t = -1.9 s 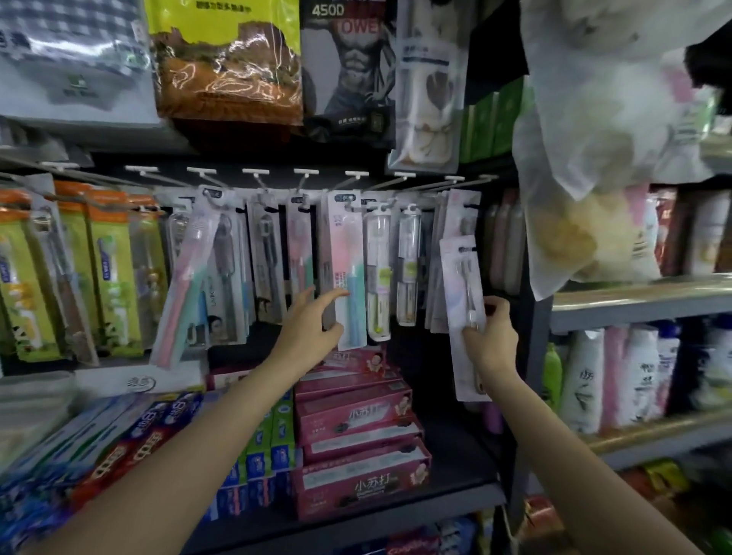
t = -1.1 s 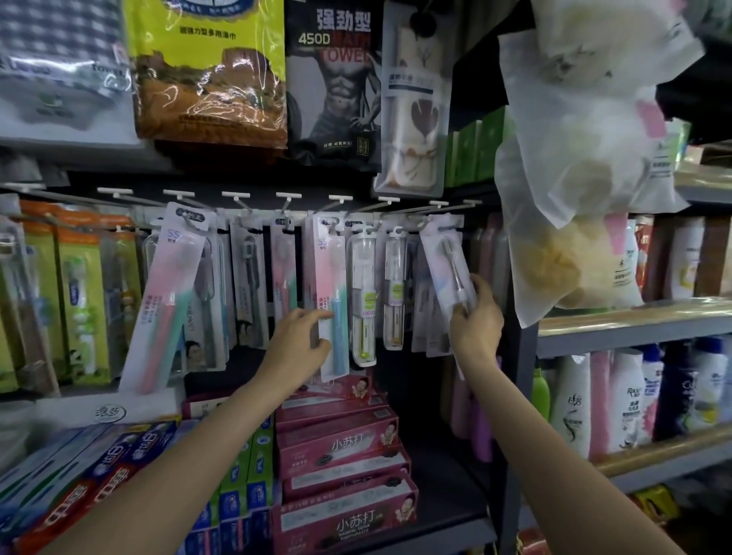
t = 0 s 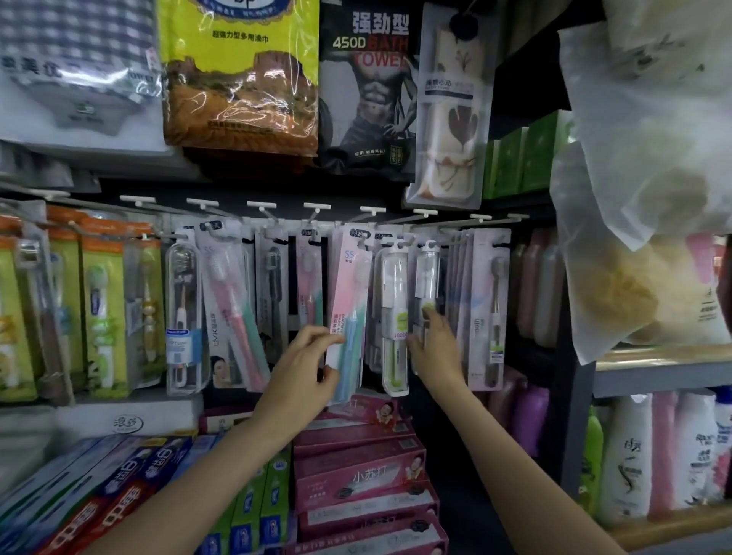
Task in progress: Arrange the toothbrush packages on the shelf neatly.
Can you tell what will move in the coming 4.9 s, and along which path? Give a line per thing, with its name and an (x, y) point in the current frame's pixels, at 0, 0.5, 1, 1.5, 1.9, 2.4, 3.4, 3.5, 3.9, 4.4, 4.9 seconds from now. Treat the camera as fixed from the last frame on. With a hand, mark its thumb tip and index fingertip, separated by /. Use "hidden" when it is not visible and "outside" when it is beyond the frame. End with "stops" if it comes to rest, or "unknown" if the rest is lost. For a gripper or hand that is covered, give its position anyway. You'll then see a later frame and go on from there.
yellow pack with green kids' toothbrush: (104, 309) (104, 309) (104, 309) (104, 309) (120, 296) (117, 289) outside outside outside outside outside
left hand: (332, 357)/(346, 330) (314, 359)/(331, 331) (221, 372)/(240, 345) (14, 397)/(28, 347) outside outside outside outside outside outside outside
right hand: (413, 331)/(425, 303) (403, 314)/(414, 309) (359, 306)/(377, 279) (91, 344)/(119, 308) (103, 338)/(132, 319) (141, 334)/(147, 287) outside outside outside outside outside

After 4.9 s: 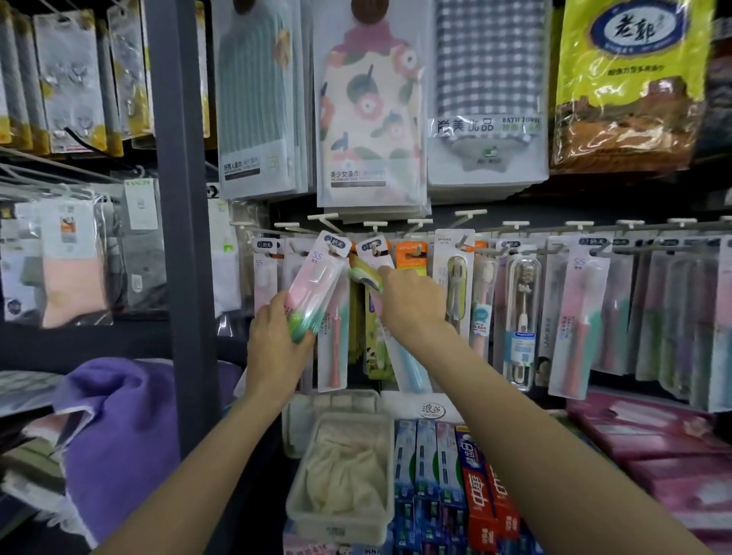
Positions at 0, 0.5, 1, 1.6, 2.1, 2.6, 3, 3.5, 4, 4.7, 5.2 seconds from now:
pink pack with pink toothbrush: (580, 317) (580, 317) (580, 317) (580, 317) (580, 317) (580, 317) (580, 317) (580, 317) (580, 317) (573, 304) (566, 300)
yellow pack with green kids' toothbrush: (366, 275) (390, 287) (367, 307) (332, 315) stops
white pack with brown toothbrush: (454, 288) (454, 288) (454, 288) (452, 301) (447, 303) (430, 296) (428, 291) (428, 291) (469, 308) stops
white pack with dark gray toothbrush: hidden hidden hidden hidden hidden hidden hidden hidden (593, 306) (591, 307) (667, 300)
left hand: (308, 332)/(289, 294) (314, 330)/(291, 293) (324, 340)/(298, 303) (309, 333)/(302, 303) (446, 335)/(419, 304) (423, 335)/(415, 329) (417, 330)/(407, 327) (411, 337)/(391, 316) (562, 350)/(543, 320) (591, 350)/(563, 341) (566, 352)/(543, 339)
right hand: (397, 291)/(387, 272) (423, 327)/(414, 282) (369, 323)/(365, 290) (438, 334)/(452, 316) (434, 367)/(445, 353) (493, 364)/(508, 348) (489, 360)/(498, 350) (483, 360)/(485, 338) (618, 363)/(632, 352) (596, 344)/(594, 336) (702, 329)/(695, 307)

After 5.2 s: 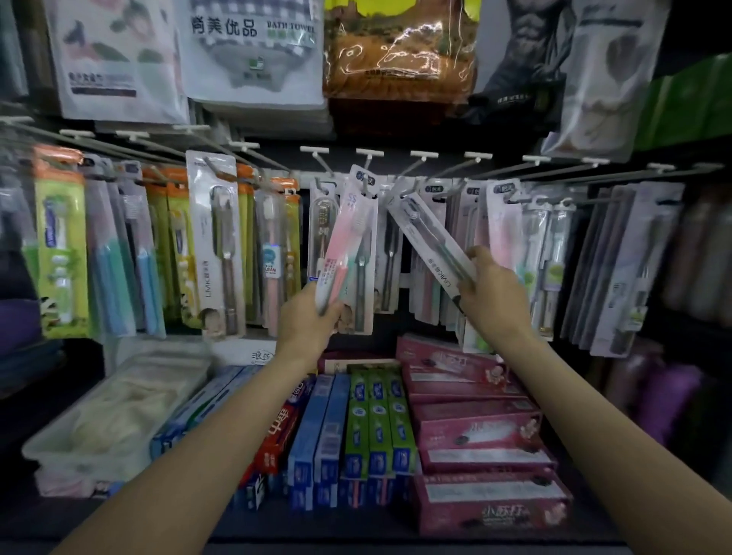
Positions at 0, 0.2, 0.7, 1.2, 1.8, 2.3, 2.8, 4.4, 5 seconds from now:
pink pack with pink toothbrush: (344, 243) (342, 240) (331, 240) (330, 238) (335, 239) (339, 247) (328, 237) (327, 243) (321, 238)
white pack with dark gray toothbrush: (435, 246) (426, 244) (409, 254) (433, 235) (447, 282) (446, 294) (474, 283) (408, 241) (397, 214)
left hand: (338, 297)/(327, 284) (334, 295)/(322, 277) (319, 291)/(314, 272) (312, 287)/(301, 267) (323, 291)/(305, 273) (329, 302)/(315, 283) (306, 290)/(295, 265) (310, 301)/(303, 279) (298, 290)/(290, 276)
right hand: (466, 277)/(468, 256) (459, 281)/(464, 258) (444, 293)/(456, 269) (481, 280)/(484, 260) (492, 280)/(474, 269) (470, 351)/(466, 327) (505, 331)/(504, 305) (380, 302)/(388, 300) (368, 298)/(388, 283)

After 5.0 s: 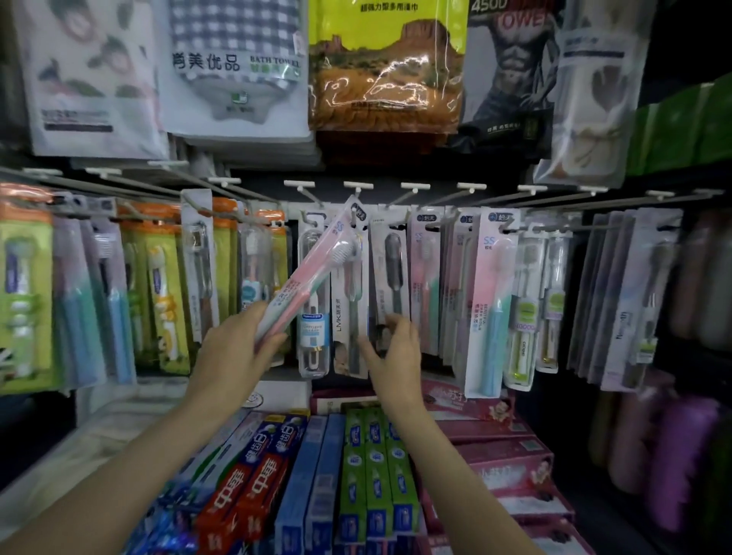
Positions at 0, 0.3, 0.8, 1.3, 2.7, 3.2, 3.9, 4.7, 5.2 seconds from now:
pink pack with pink toothbrush: (309, 275) (302, 272) (305, 274) (304, 276) (305, 273) (307, 273) (381, 262) (343, 294) (343, 294)
white pack with gray-green toothbrush: (351, 298) (357, 287) (387, 306) (405, 284) (376, 282) stops
pink pack with green toothbrush: hidden (339, 326) (339, 326) (339, 326) (362, 293) (399, 283) (345, 294) stops
left hand: (285, 331)/(276, 316) (275, 324)/(267, 294) (275, 325)/(266, 300) (275, 326)/(263, 301) (281, 328)/(271, 306) (280, 328)/(270, 299) (237, 366)/(245, 353) (235, 335)/(196, 319) (216, 332)/(173, 319)
right hand: (361, 335)/(382, 318) (366, 324)/(379, 288) (426, 349)/(419, 304) (435, 316)/(426, 270) (368, 347)/(374, 333) (429, 330)/(431, 301) (382, 298)/(389, 279) (283, 317)/(288, 289) (284, 303)/(293, 285)

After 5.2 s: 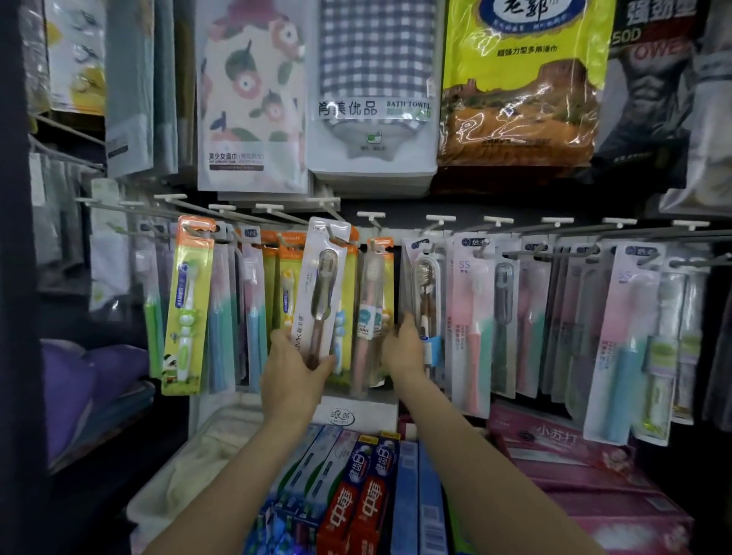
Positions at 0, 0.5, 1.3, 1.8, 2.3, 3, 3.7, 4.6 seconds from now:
yellow pack with green kids' toothbrush: (188, 306) (188, 306) (188, 306) (188, 306) (190, 305) (178, 280) (194, 286) (192, 288)
yellow pack with orange kids' toothbrush: (387, 300) (386, 313) (450, 397) (353, 356) (306, 309) (289, 304) stops
pink pack with blue toothbrush: (223, 311) (223, 311) (223, 311) (223, 311) (223, 311) (223, 311) (243, 311) (267, 393)
left hand: (335, 352)/(299, 337) (320, 356)/(284, 334) (316, 358)/(286, 342) (279, 395)/(247, 355) (172, 338)/(155, 317) (143, 330)/(147, 309) (175, 339)/(179, 313) (165, 341)/(167, 309)
right hand: (392, 327)/(397, 308) (389, 323)/(391, 316) (456, 391)/(435, 358) (373, 369)/(352, 322) (311, 326)/(320, 285) (221, 333)/(225, 310) (242, 333)/(255, 293) (301, 403)/(287, 369)

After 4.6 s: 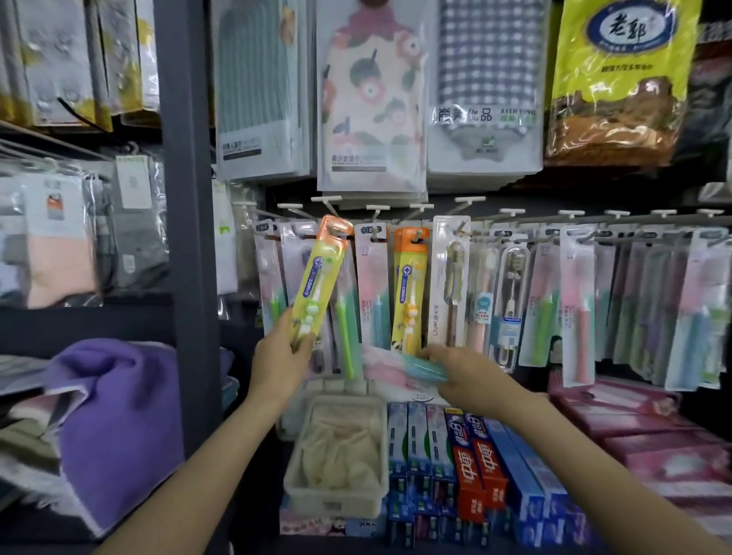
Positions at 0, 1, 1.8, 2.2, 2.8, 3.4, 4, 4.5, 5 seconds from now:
pink pack with blue toothbrush: (695, 309) (695, 309) (723, 303) (727, 305) (700, 309) (689, 310) (658, 299) (646, 273) (651, 274)
yellow pack with green kids' toothbrush: (319, 281) (319, 298) (319, 298) (319, 298) (319, 298) hidden hidden hidden hidden
pink pack with blue toothbrush: (403, 372) (611, 358) (672, 354) (672, 357) (675, 341) (645, 303) (649, 281) stops
left hand: (310, 331)/(301, 302) (583, 345)/(589, 332) (630, 344)/(645, 335) (629, 347)/(642, 336) (626, 326)/(626, 309) (596, 294)/(604, 277) (677, 335)/(634, 315) (631, 311)/(603, 294) (640, 318)/(612, 302)
right hand: (439, 377)/(414, 350) (604, 388)/(600, 366) outside outside (708, 319)/(711, 298) (714, 331)/(713, 311) (649, 369)/(638, 342) (652, 341)/(660, 324) (728, 316)/outside

